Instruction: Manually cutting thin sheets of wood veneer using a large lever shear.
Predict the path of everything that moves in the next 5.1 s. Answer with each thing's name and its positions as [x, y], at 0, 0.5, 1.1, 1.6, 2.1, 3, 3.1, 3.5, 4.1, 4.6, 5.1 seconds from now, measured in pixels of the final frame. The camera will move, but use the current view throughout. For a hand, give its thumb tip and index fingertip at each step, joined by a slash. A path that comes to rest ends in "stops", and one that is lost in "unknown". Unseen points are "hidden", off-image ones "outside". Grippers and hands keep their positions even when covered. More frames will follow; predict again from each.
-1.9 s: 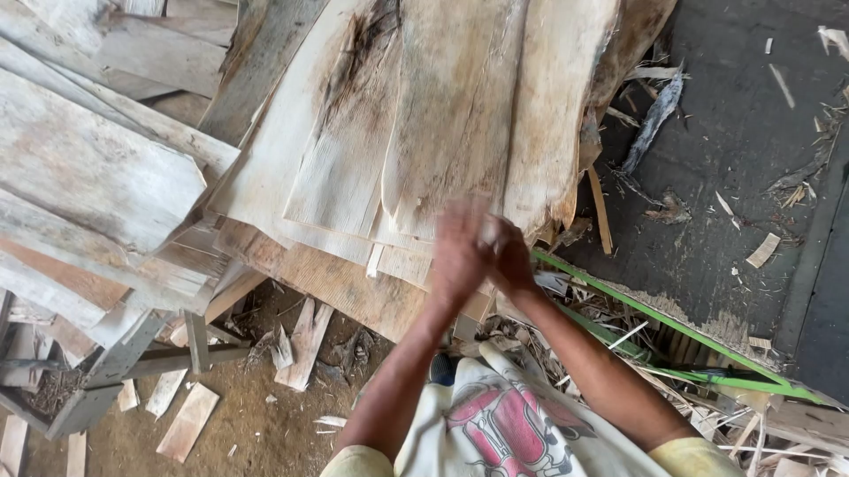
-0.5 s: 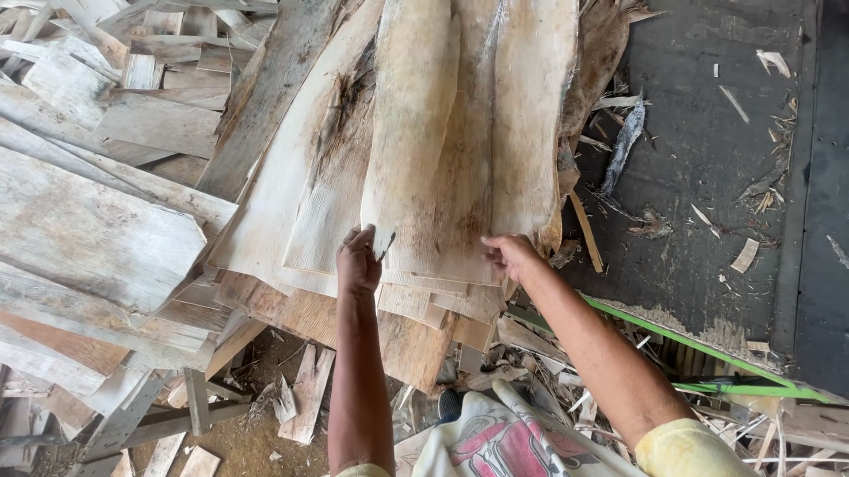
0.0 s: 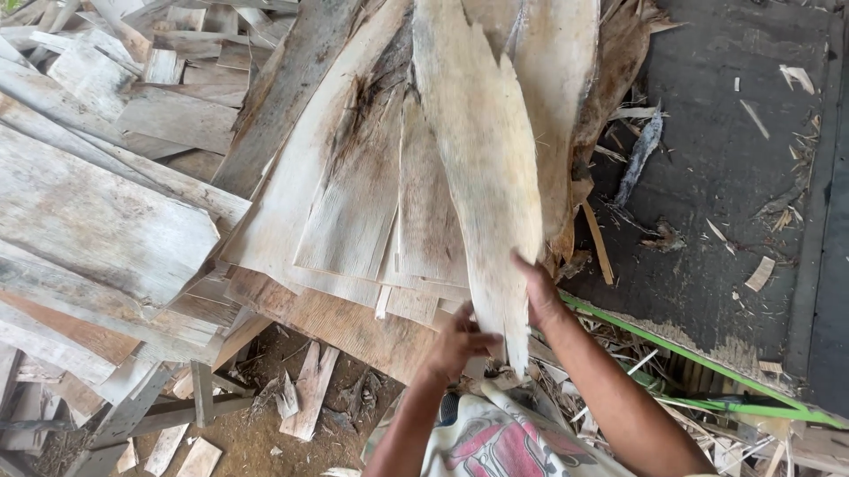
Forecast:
narrow pale tapered veneer sheet: [480, 159] [558, 165] outside [804, 275] [787, 271] [786, 275] [781, 280] [758, 263] [781, 257] [809, 281] [793, 297]
left hand: [496, 337]/[480, 296] [562, 306]/[528, 269] [790, 386]/[782, 400] [709, 422]/[699, 419] [706, 406]/[697, 405] [731, 366]/[732, 368] [727, 369]/[725, 369] [691, 364]/[666, 345] [723, 370]/[726, 342] [720, 367]/[726, 347] [704, 415]/[706, 371]
right hand: [515, 256]/[516, 253] [573, 318]/[579, 305] [790, 432]/[807, 397] outside/[820, 457] outside outside outside/[807, 476] outside outside outside outside

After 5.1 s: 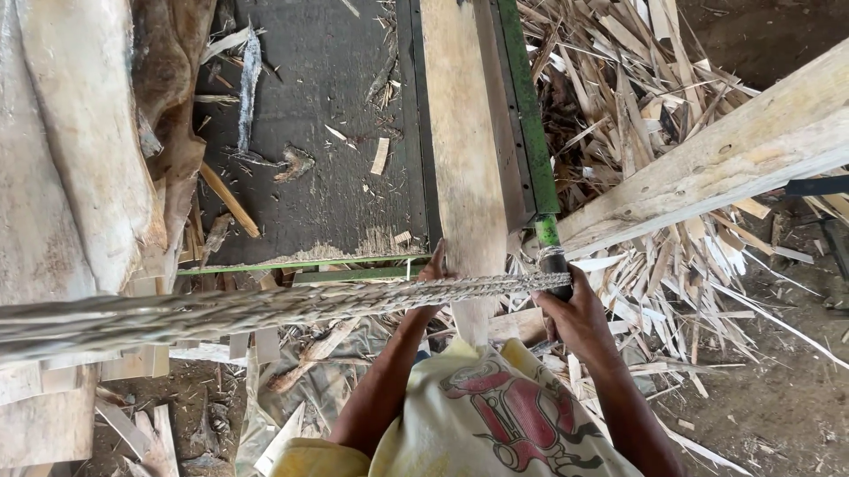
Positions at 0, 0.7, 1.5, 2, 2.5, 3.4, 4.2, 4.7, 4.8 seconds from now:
narrow pale tapered veneer sheet: [463, 133] [453, 119] [457, 124] [456, 125] [454, 133] [435, 122] [398, 145] [413, 143] [425, 141]
green shear lever with blade and black handle: [528, 113] [520, 114] [519, 114] [510, 116] [494, 133] [518, 112] [532, 132] stops
thin veneer offcut strip: hidden hidden hidden hidden hidden [472, 124] [468, 184] [652, 460] [652, 460]
left hand: [455, 275]/[438, 239] [443, 225]/[424, 187] [435, 211]/[426, 175] [434, 212]/[428, 177] [433, 222]/[426, 186] [418, 225]/[420, 220] [410, 240]/[409, 238] [422, 199]/[417, 189] [437, 204]/[434, 197]
right hand: [536, 295]/[556, 271] [534, 285]/[555, 256] [537, 278]/[554, 260] [534, 289]/[551, 264] [516, 297]/[529, 281] [543, 289]/[543, 268] [504, 309]/[498, 313] [549, 374]/[550, 368] [517, 342]/[506, 328]

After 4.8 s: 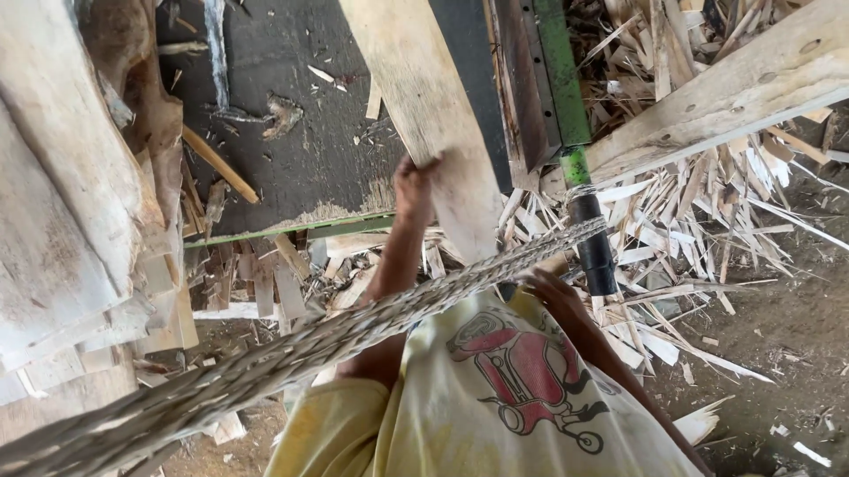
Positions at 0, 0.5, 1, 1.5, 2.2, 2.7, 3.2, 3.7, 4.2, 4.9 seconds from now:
narrow pale tapered veneer sheet: [421, 86] [322, 87] [257, 153] [259, 138] [254, 129] [241, 65] [250, 63] [234, 3] [396, 104] [363, 158]
green shear lever with blade and black handle: [558, 80] [558, 80] [561, 55] [582, 52] [555, 48] [528, 11] [509, 44] [528, 2] [542, 20] [542, 41]
left hand: [441, 159]/[436, 151] [370, 141]/[373, 124] [366, 140]/[355, 150] [368, 130]/[355, 146] [362, 111]/[357, 119] [365, 58]/[359, 69] [362, 53]/[358, 64] [369, 89]/[370, 95] [398, 180]/[390, 168] [290, 248]/[268, 219]
right hand: [537, 296]/[525, 283] [547, 259]/[544, 261] [576, 234]/[584, 194] [610, 220]/[615, 202] [588, 235]/[595, 194] [560, 232]/[573, 205] [536, 257]/[546, 235] [568, 245]/[571, 229] [562, 242]/[573, 234] [565, 245]/[579, 230]

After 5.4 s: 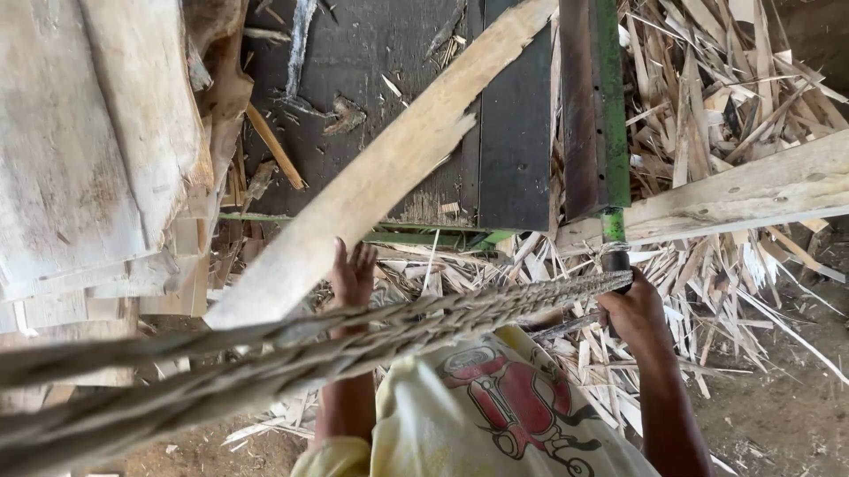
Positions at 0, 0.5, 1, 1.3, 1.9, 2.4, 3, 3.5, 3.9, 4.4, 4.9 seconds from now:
narrow pale tapered veneer sheet: [371, 183] [267, 161] [289, 78] [292, 78] [277, 122] [168, 123] [465, 117] [481, 139] [482, 136] [493, 141] [508, 137]
green shear lever with blade and black handle: [604, 113] [603, 107] [635, 96] [589, 106] [603, 96] [612, 106] [612, 106] [612, 106] [612, 106] [608, 110] [613, 118]
left hand: [335, 240]/[351, 238] [267, 195]/[253, 190] [270, 90]/[250, 81] [279, 92]/[262, 89] [276, 140]/[261, 134] [167, 149]/[135, 133] [454, 237]/[432, 211] [466, 270]/[462, 270] [462, 270]/[465, 263] [481, 270]/[481, 257] [492, 249]/[471, 222]
right hand: [599, 293]/[605, 283] [596, 288]/[613, 262] [641, 260]/[651, 249] [599, 264]/[601, 266] [607, 274]/[616, 266] [513, 293]/[564, 251] [483, 295]/[479, 289] [478, 307]/[474, 292] [544, 313]/[535, 302] [623, 305]/[603, 296] [593, 296]/[614, 279]

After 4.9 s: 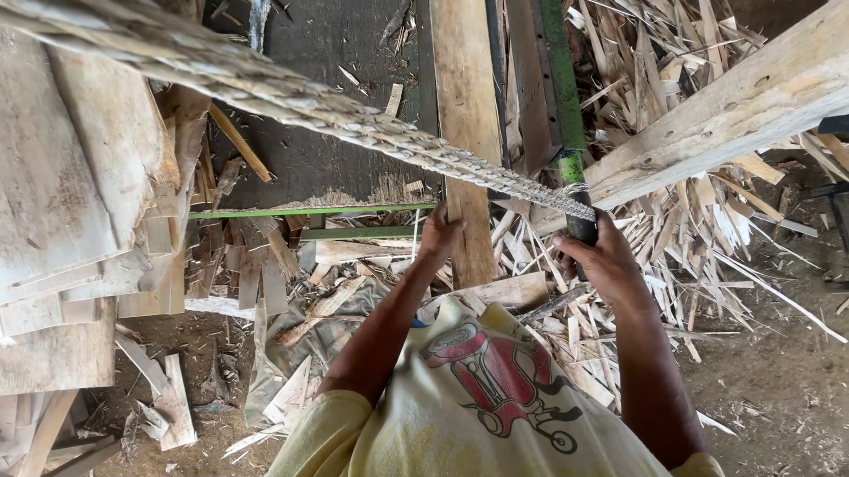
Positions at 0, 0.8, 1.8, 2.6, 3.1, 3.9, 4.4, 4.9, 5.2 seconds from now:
narrow pale tapered veneer sheet: [467, 106] [468, 84] [364, 153] outside outside stops
green shear lever with blade and black handle: [560, 80] [550, 70] [496, 115] stops
wide veneer sheet with brown knot: [42, 152] [42, 152] [42, 152] [42, 152] [42, 152] outside outside outside [57, 107]
left hand: [464, 221]/[442, 198] [456, 204]/[448, 192] [416, 174]/[410, 166] outside/[1, 396] [44, 372]/[46, 364] [9, 357]/[27, 348] [52, 351]/[63, 342] [105, 311]/[72, 290] [113, 297]/[82, 291]
right hand: [553, 239]/[573, 225] [556, 234]/[573, 211] [563, 338]/[560, 332] [320, 298]/[320, 294] [191, 376]/[192, 362] [124, 282]/[147, 246] [40, 259]/[52, 226] [141, 221]/[145, 195] [145, 161]/[150, 130]

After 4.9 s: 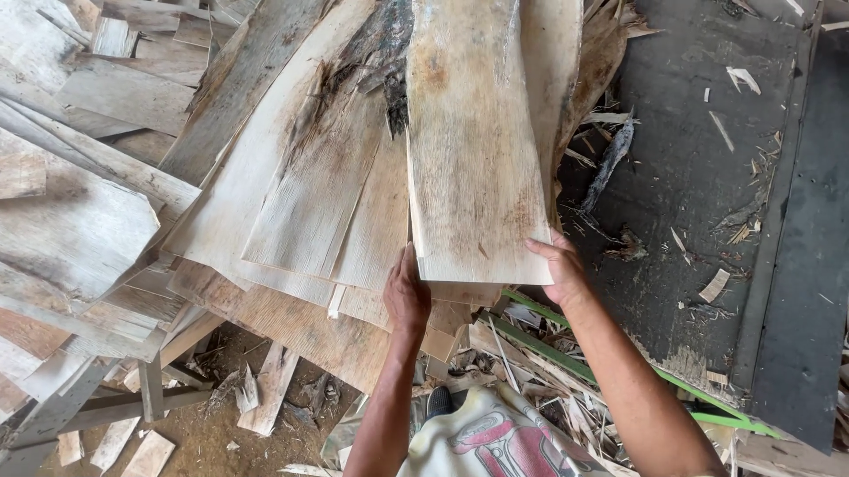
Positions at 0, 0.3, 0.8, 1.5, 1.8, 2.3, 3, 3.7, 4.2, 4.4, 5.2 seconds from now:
wide veneer sheet with brown knot: [474, 139] [523, 139] [487, 137] [523, 163] [498, 177] [629, 232] [656, 302] [605, 269] [552, 275] [520, 274] [377, 317]
left hand: [411, 272]/[407, 243] [418, 265]/[402, 246] [429, 271]/[401, 247] [434, 271]/[405, 249] [434, 272]/[406, 250] [412, 256]/[381, 232] [536, 356]/[560, 362] [531, 350]/[526, 339] [451, 321]/[461, 311] [425, 344]/[442, 303] [350, 317]/[375, 292]
right hand: [527, 240]/[526, 223] [592, 214]/[594, 195] [539, 243]/[541, 230] [592, 296]/[592, 270] [549, 307]/[556, 289] [742, 425]/[739, 398] [559, 455]/[565, 422] [578, 422]/[595, 407] [611, 362]/[655, 335] [590, 310]/[578, 293] [567, 301]/[564, 257]

